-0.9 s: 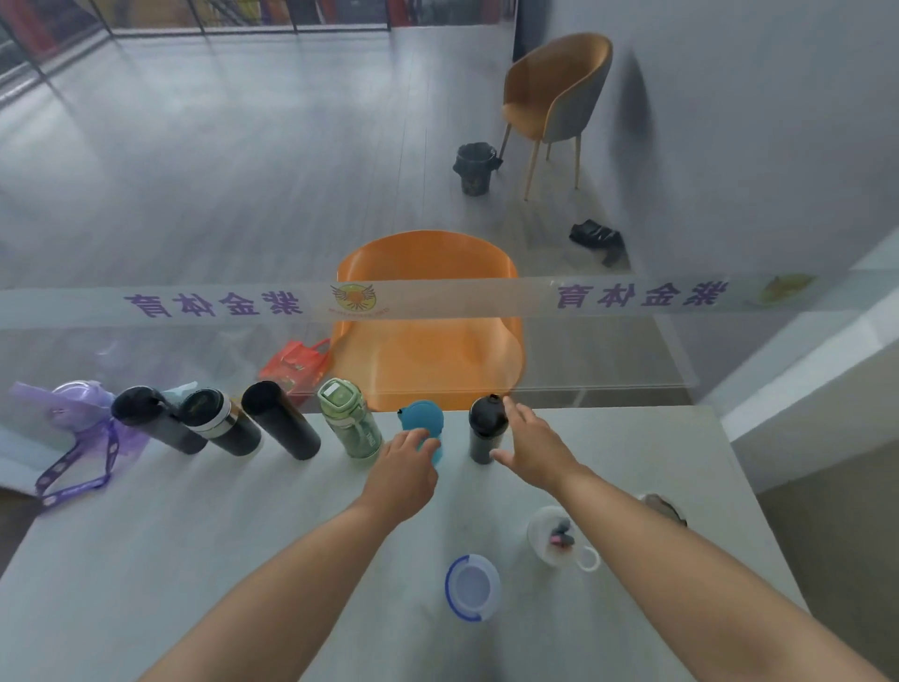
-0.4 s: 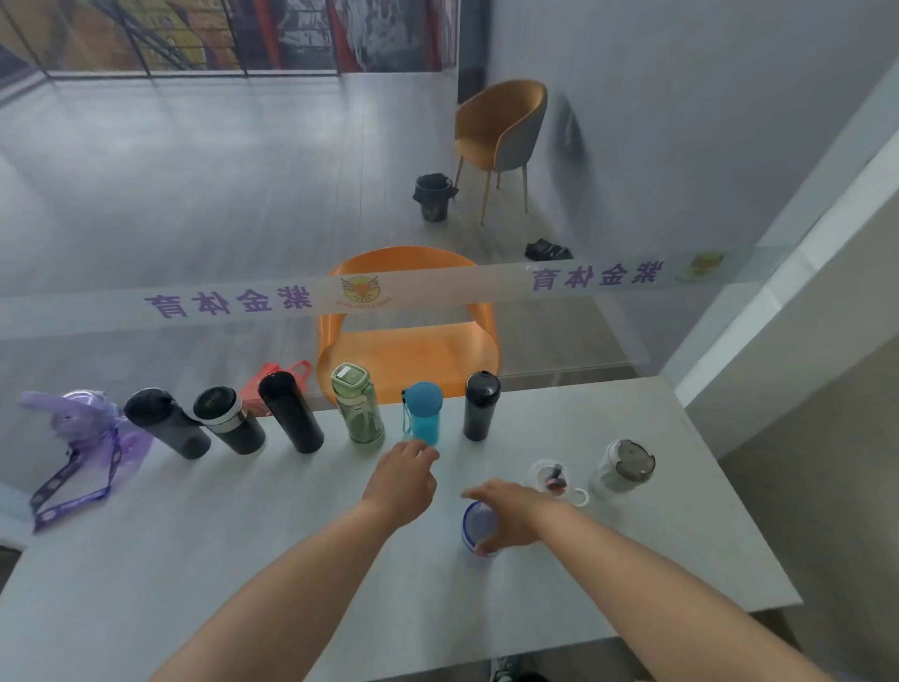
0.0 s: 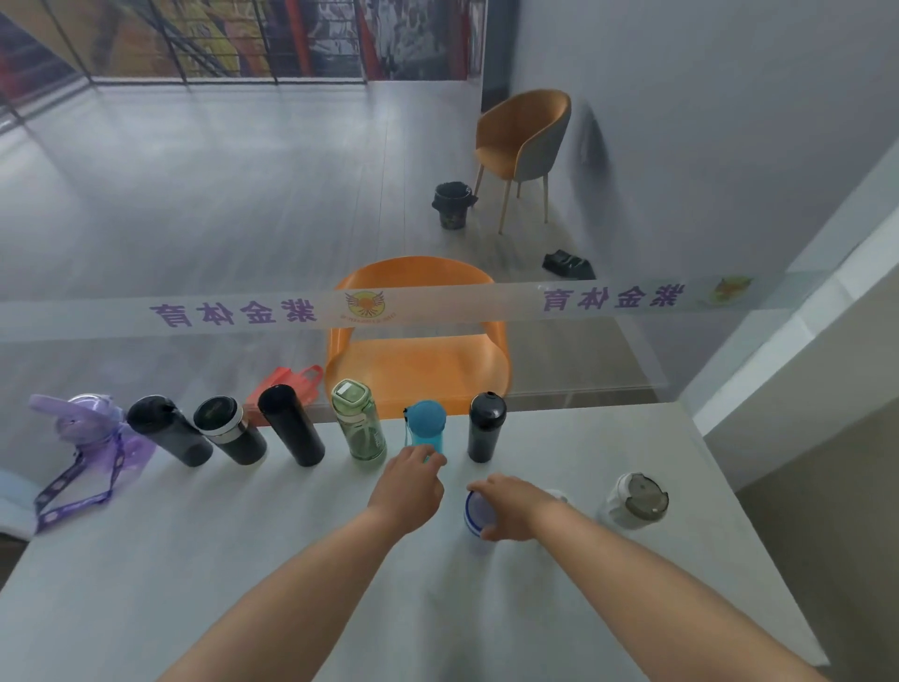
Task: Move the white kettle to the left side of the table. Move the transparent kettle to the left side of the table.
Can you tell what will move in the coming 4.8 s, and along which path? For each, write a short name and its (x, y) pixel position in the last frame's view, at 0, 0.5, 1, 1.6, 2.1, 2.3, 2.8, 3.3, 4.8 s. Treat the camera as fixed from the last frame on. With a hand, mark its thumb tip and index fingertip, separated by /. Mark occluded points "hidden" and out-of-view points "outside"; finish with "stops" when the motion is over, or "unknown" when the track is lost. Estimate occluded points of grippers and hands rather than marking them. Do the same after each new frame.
pale bottle with blue-rimmed lid: (480, 516) (537, 443) (538, 420) stops
white bottle with ring loop: (558, 499) (558, 499) (558, 499) (558, 499) (549, 517) (546, 517) (587, 455) (600, 430) (598, 424)
left hand: (434, 475)/(442, 457) (493, 423)/(495, 409) (495, 424)/(493, 407) (497, 419)/(495, 415) (501, 469)/(506, 462) (498, 479)/(514, 469) (558, 427)/(559, 418) (565, 428)/(564, 413) (586, 448)/(592, 432)
right hand: (482, 534)/(472, 485) (541, 446)/(535, 412) (543, 421)/(536, 389) (540, 419)/(544, 381) (546, 546)/(541, 492) (555, 540)/(543, 502) (600, 474)/(588, 441) (610, 442)/(592, 411) (630, 514)/(622, 465)

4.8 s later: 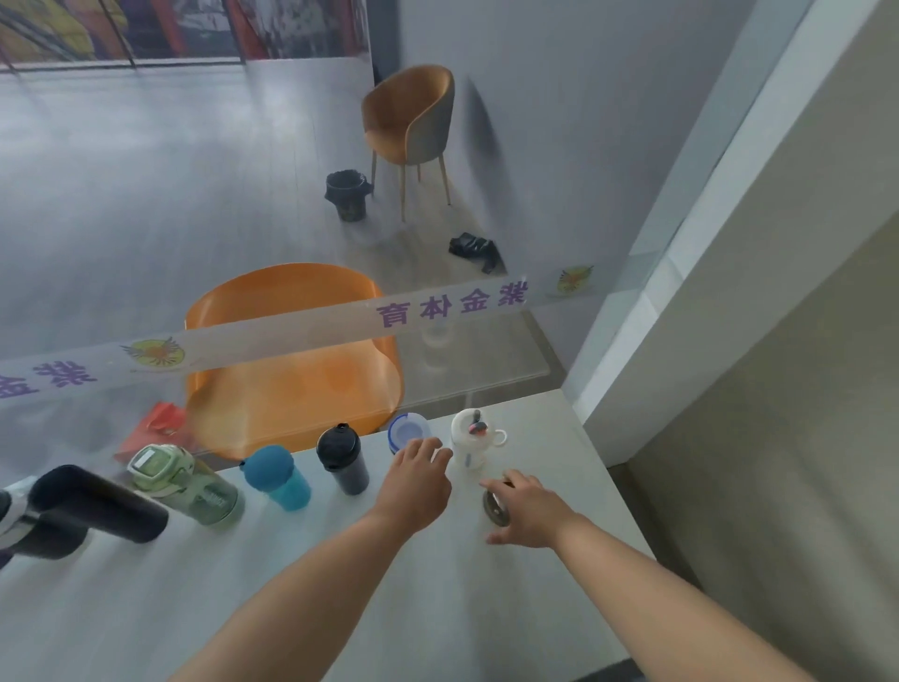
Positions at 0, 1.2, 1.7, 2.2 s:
transparent bottle with metal lid: (499, 505) (531, 421) stops
left hand: (438, 476)/(446, 456) (493, 444)/(492, 421) (493, 442)/(491, 422) (492, 451)/(483, 406)
right hand: (489, 539)/(484, 482) (542, 431)/(526, 395) stops

